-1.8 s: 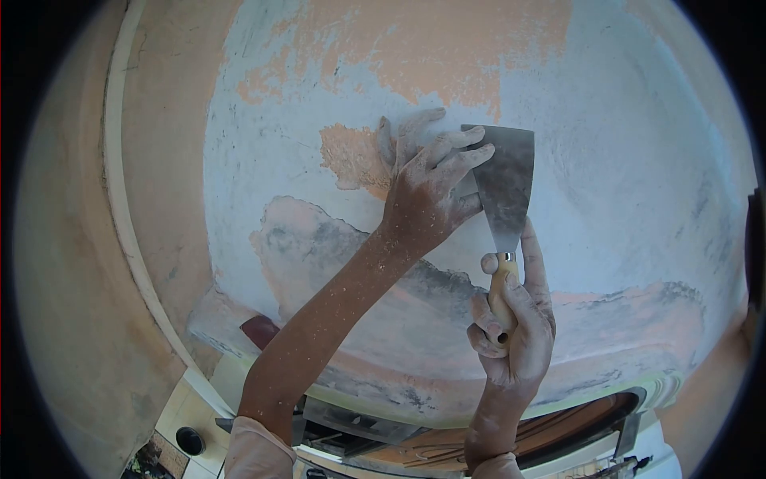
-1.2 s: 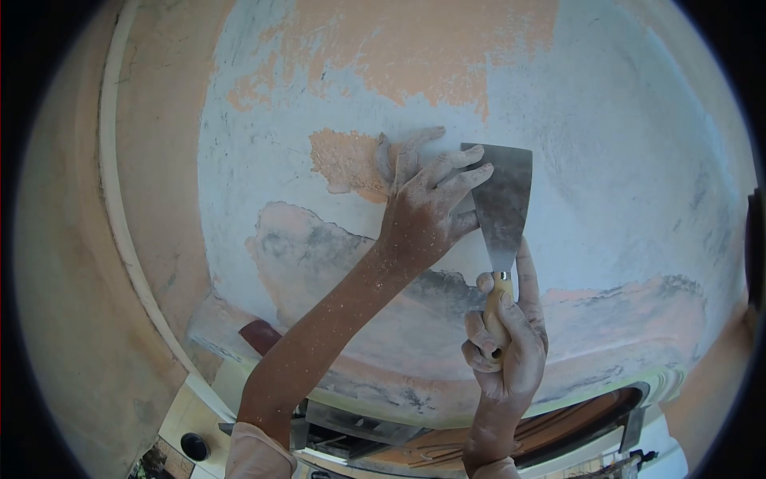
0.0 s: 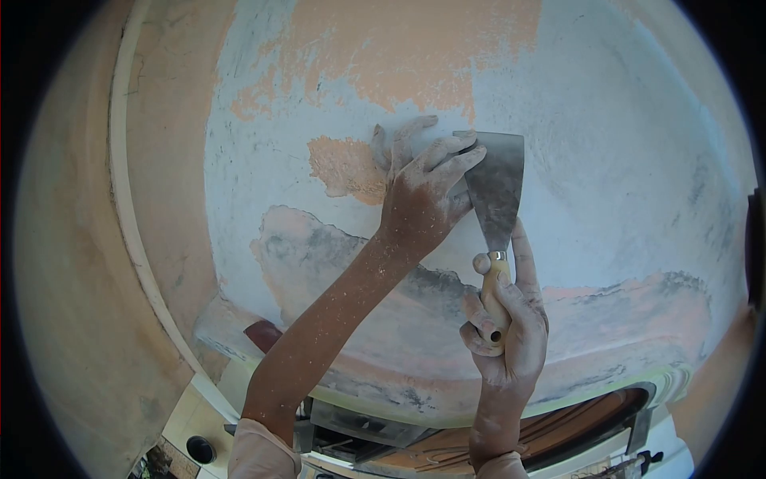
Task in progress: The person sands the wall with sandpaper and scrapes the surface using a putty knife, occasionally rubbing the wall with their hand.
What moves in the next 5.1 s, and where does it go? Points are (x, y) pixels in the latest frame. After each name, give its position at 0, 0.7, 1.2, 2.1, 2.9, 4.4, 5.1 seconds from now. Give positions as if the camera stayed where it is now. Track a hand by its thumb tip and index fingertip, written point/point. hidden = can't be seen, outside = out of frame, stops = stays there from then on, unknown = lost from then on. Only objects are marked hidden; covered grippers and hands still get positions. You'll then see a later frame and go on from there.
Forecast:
putty knife with wooden handle: (497, 212) (521, 229) (518, 227) (521, 214) (520, 207) (512, 219) (509, 216)
left hand: (478, 197)/(482, 159) (498, 222)/(507, 179) (495, 216)/(505, 176) (504, 199)/(498, 156) (485, 186)/(488, 150) (482, 196)/(484, 163) (474, 188)/(484, 158)
right hand: (504, 275)/(508, 227) (530, 293)/(533, 245) (527, 290)/(527, 243) (535, 276)/(532, 226) (541, 266)/(532, 215) (525, 279)/(524, 230) (520, 276)/(524, 226)

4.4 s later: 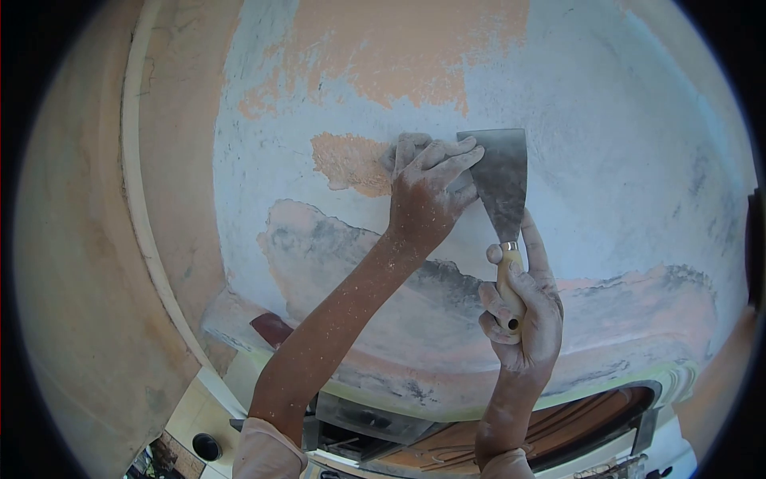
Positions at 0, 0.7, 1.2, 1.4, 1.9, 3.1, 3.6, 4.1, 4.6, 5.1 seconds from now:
putty knife with wooden handle: (505, 207) (502, 204) (504, 192) (505, 193) (504, 183) (515, 177) (513, 179) (505, 147) (491, 183) (485, 147)
left hand: (477, 186)/(477, 154) (469, 178)/(476, 149) (472, 165)/(480, 134) (472, 166)/(482, 136) (472, 161)/(482, 133) (473, 153)/(484, 126) (475, 155)/(485, 125) (462, 125)/(475, 101) (453, 149)/(467, 129) (449, 122)/(461, 100)
right hand: (516, 263)/(518, 217) (513, 261)/(517, 214) (516, 248)/(517, 200) (518, 249)/(518, 203) (518, 241)/(516, 194) (530, 232)/(526, 186) (526, 234)/(527, 188) (523, 201)/(518, 161) (500, 240)/(504, 190) (490, 205)/(499, 163)

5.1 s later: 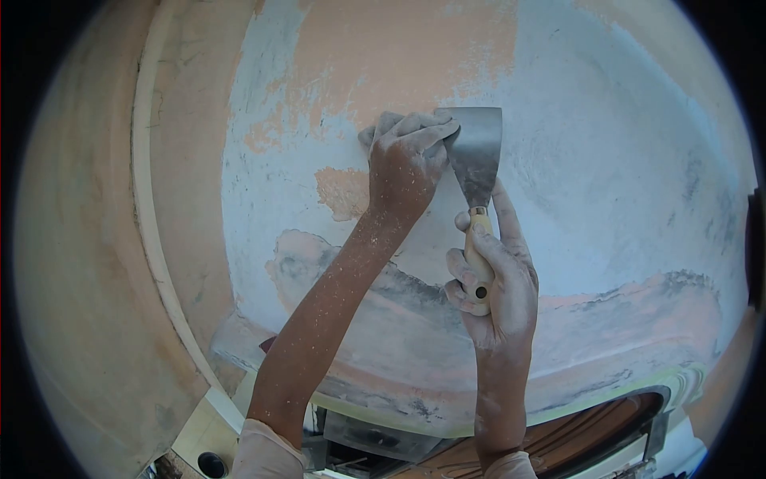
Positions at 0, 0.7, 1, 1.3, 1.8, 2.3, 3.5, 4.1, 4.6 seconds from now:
putty knife with wooden handle: (476, 178) (469, 179) (471, 191) (475, 187) (485, 196) (491, 207) (490, 188) (491, 199) (493, 201)
left hand: (443, 154)/(454, 133) (439, 153)/(451, 132) (438, 160)/(449, 145) (446, 154)/(454, 141) (447, 164)/(459, 148) (454, 171)/(466, 151) (453, 159)/(461, 139) (457, 169)/(465, 149) (463, 170)/(466, 151)
right hand: (480, 236)/(490, 193) (474, 233)/(483, 193) (474, 249)/(484, 207) (481, 244)/(489, 201) (497, 249)/(496, 203) (499, 259)/(504, 214) (504, 242)/(505, 198) (503, 255)/(503, 210) (503, 257)/(502, 204)

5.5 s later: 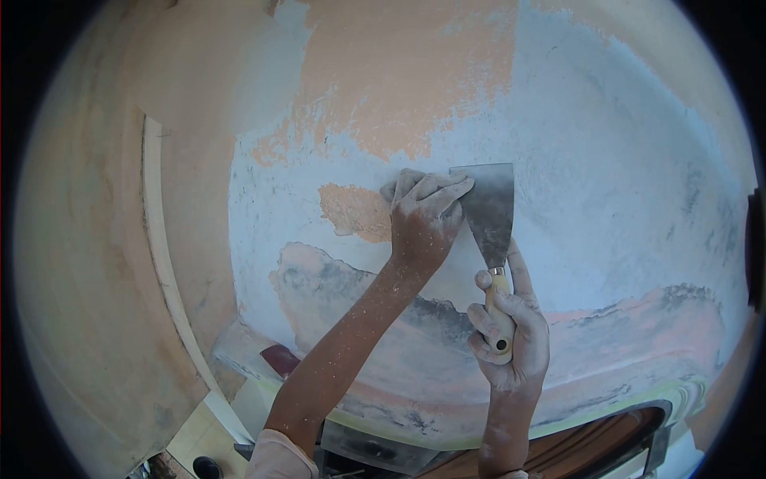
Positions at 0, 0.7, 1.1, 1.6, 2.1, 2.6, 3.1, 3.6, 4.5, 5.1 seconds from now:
putty knife with wooden handle: (492, 235) (491, 233) (487, 213) (572, 297) (520, 355) (504, 359) (520, 366) (507, 368) stops
left hand: (456, 200)/(467, 185) (454, 198)/(466, 181) (450, 181)/(458, 161) (511, 275)/(528, 211) (426, 262)/(425, 207) (444, 312)/(455, 262) (401, 424)/(410, 409) outside outside/(214, 467) (250, 468)/(239, 449)
right hand: (502, 289)/(502, 238) (502, 287)/(501, 238) (494, 263)/(497, 218) (557, 354)/(574, 318) (505, 402)/(516, 372) (487, 406)/(496, 376) (496, 400)/(498, 394) (487, 405)/(492, 395) (487, 404)/(498, 391) (486, 404)/(498, 389)

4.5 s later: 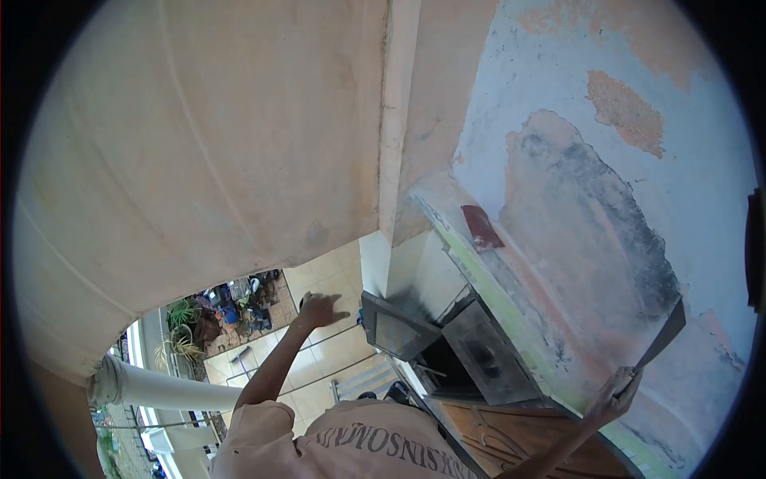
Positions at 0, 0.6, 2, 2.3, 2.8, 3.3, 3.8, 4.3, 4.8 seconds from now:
putty knife with wooden handle: (656, 347) (654, 351) (653, 350) (652, 349) (651, 350) (640, 357) (644, 351) (643, 337) (640, 341)
left hand: (347, 318)/(337, 300) (374, 315)/(376, 293) (458, 72)/(448, 69) (456, 74)/(444, 73) (457, 73)/(451, 67) stops

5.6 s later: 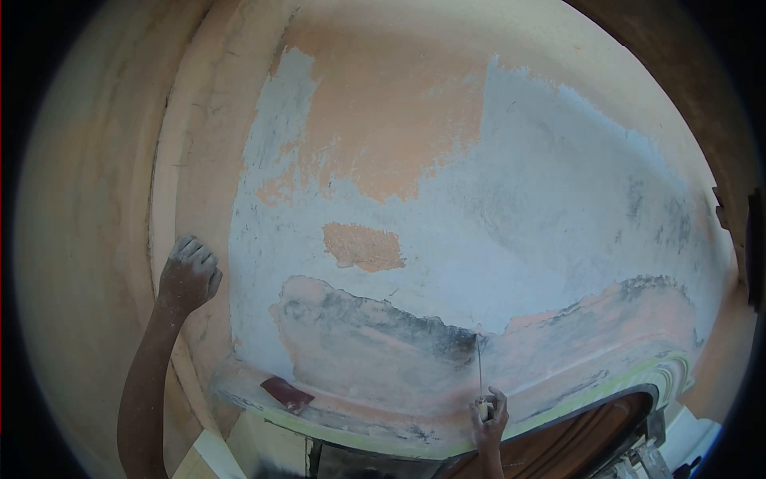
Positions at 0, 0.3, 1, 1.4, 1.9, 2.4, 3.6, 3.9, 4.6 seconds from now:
putty knife with wooden handle: (480, 377) (483, 377) (445, 340) (414, 329) (414, 324) (411, 309) (422, 315) (420, 311) (425, 309)
left hand: (213, 269)/(207, 269) (213, 268)/(207, 267) (215, 264)/(215, 260) (374, 341)/(380, 309) (403, 328)/(406, 302) (398, 308)/(401, 281) (407, 312)/(410, 286) (402, 304)/(407, 279) (406, 304)/(410, 276)
right hand: (472, 406)/(489, 389) (473, 404)/(487, 389) (443, 375)/(439, 361) (420, 361)/(412, 351) (420, 357)/(410, 344) (422, 344)/(412, 322) (431, 351)/(432, 323) (434, 348)/(434, 321) (440, 345)/(438, 318)

